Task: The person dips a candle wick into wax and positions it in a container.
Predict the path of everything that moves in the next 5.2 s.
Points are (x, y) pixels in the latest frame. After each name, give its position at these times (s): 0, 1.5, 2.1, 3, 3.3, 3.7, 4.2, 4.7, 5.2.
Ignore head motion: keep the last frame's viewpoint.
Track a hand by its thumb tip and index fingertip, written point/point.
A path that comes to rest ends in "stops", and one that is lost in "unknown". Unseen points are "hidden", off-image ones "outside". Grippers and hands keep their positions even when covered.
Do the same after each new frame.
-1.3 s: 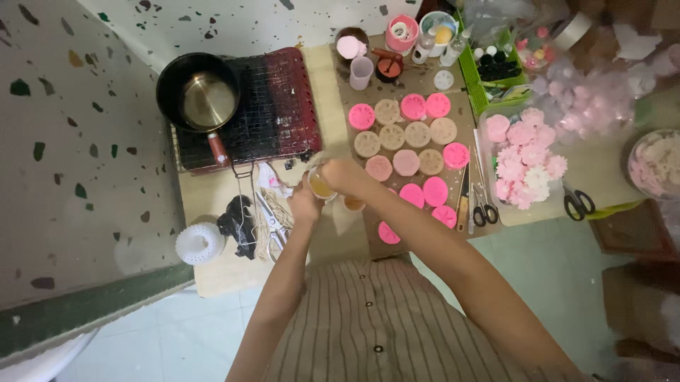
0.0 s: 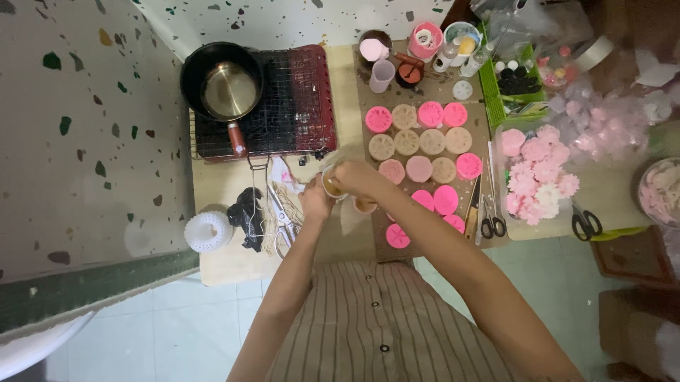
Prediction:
metal spoon: (330, 176) (329, 179) (329, 178) (345, 166) stops
left hand: (334, 199)/(322, 174) (336, 200)/(324, 174) (337, 198)/(322, 173) (347, 222)/(343, 204) (359, 218)/(352, 191) (361, 215)/(353, 187) (360, 212)/(351, 198) stops
right hand: (333, 181)/(341, 178) (330, 179)/(332, 181) (331, 182)/(338, 179) (397, 217)/(398, 198) (372, 203)/(370, 194) (364, 204)/(364, 199) (369, 202)/(362, 196) (366, 206)/(365, 201) (364, 207)/(363, 205)

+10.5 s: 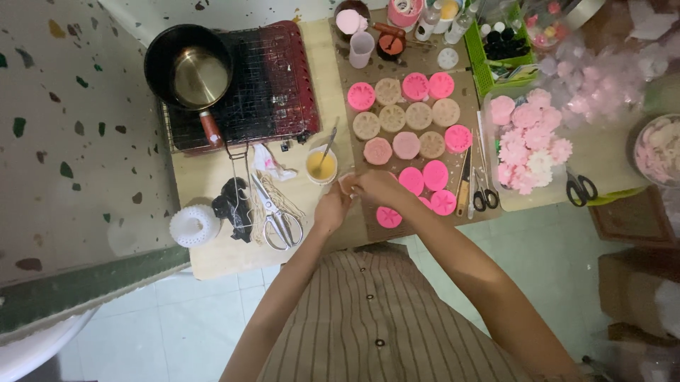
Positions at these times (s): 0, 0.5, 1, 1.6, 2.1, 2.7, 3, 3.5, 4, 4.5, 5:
small pink cup of orange wax: (348, 185) (349, 184) (352, 183) (349, 186) (353, 180) (357, 189) (370, 177) (393, 158) (401, 154) (407, 157) (407, 159)
thin stirring stick: hidden hidden hidden (352, 185) (354, 179) (361, 183) (378, 174) (401, 157) (410, 158) (416, 152) (425, 150)
left hand: (348, 195)/(338, 184) (348, 194)/(339, 183) (352, 196)/(338, 179) (357, 193)/(343, 178) (355, 186)/(346, 168) (369, 191)/(354, 176) (388, 186)/(377, 165) (412, 172)/(403, 137) (425, 169)/(415, 134) stops
right hand: (358, 191)/(358, 188) (354, 191)/(349, 188) (356, 186)/(353, 173) (357, 185)/(354, 175) (362, 190)/(355, 179) (371, 191)/(366, 183) (389, 181)/(383, 166) (411, 159)/(412, 147) (423, 161)/(417, 145) (430, 165)/(416, 149) (438, 155)/(434, 144)

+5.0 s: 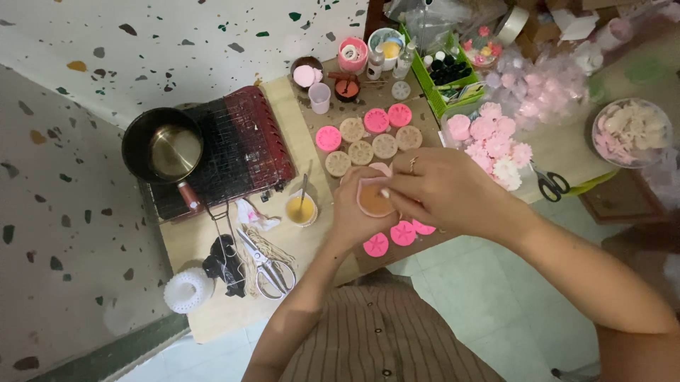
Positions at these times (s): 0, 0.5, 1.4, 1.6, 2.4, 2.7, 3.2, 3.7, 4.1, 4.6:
right hand: (391, 196)/(386, 187) (390, 212)/(386, 199) (386, 211)/(382, 197) (384, 212)/(376, 198) (384, 201)/(385, 192) (383, 208)/(385, 198) (383, 214)/(379, 205) (383, 221)/(375, 208) (388, 217)/(379, 198) (388, 218)/(384, 209)

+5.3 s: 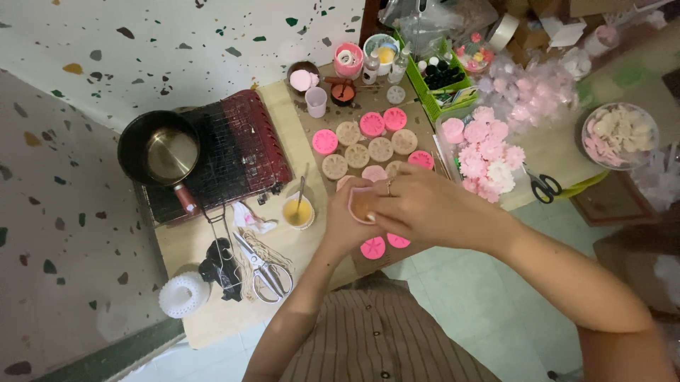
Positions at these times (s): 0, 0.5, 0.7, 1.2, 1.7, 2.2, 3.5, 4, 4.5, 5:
right hand: (384, 222)/(377, 211) (377, 227)/(367, 209) (378, 225)/(368, 208) (375, 223)/(359, 211) (380, 219)/(378, 209) (378, 211)/(371, 198) (371, 212)/(361, 195) (379, 207)/(379, 197) (379, 210)/(366, 193) (378, 216)/(382, 208)

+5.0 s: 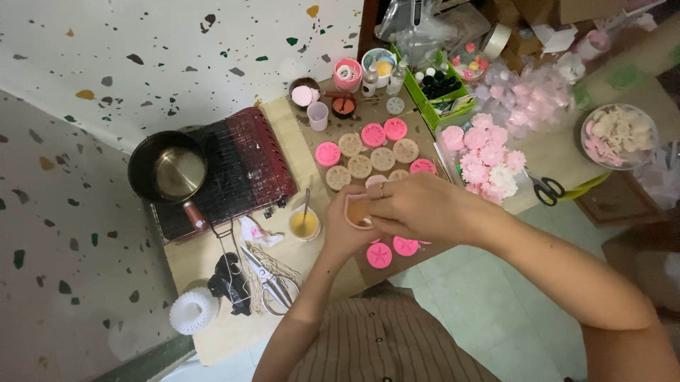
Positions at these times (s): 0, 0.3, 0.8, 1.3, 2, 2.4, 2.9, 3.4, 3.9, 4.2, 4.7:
left hand: (387, 224)/(367, 194) (383, 222)/(366, 192) (382, 219)/(365, 192) (382, 223)/(365, 192) (387, 220)/(363, 190) (383, 215)/(362, 188) stops
right hand: (376, 224)/(381, 216) (373, 218)/(366, 200) (375, 209)/(376, 199) (375, 218)/(377, 212) (373, 226)/(370, 214) (372, 208)/(374, 201) (371, 217)/(369, 209) (369, 218)/(374, 212) (361, 211)/(354, 200) (364, 204)/(354, 194) (368, 212)/(359, 200)

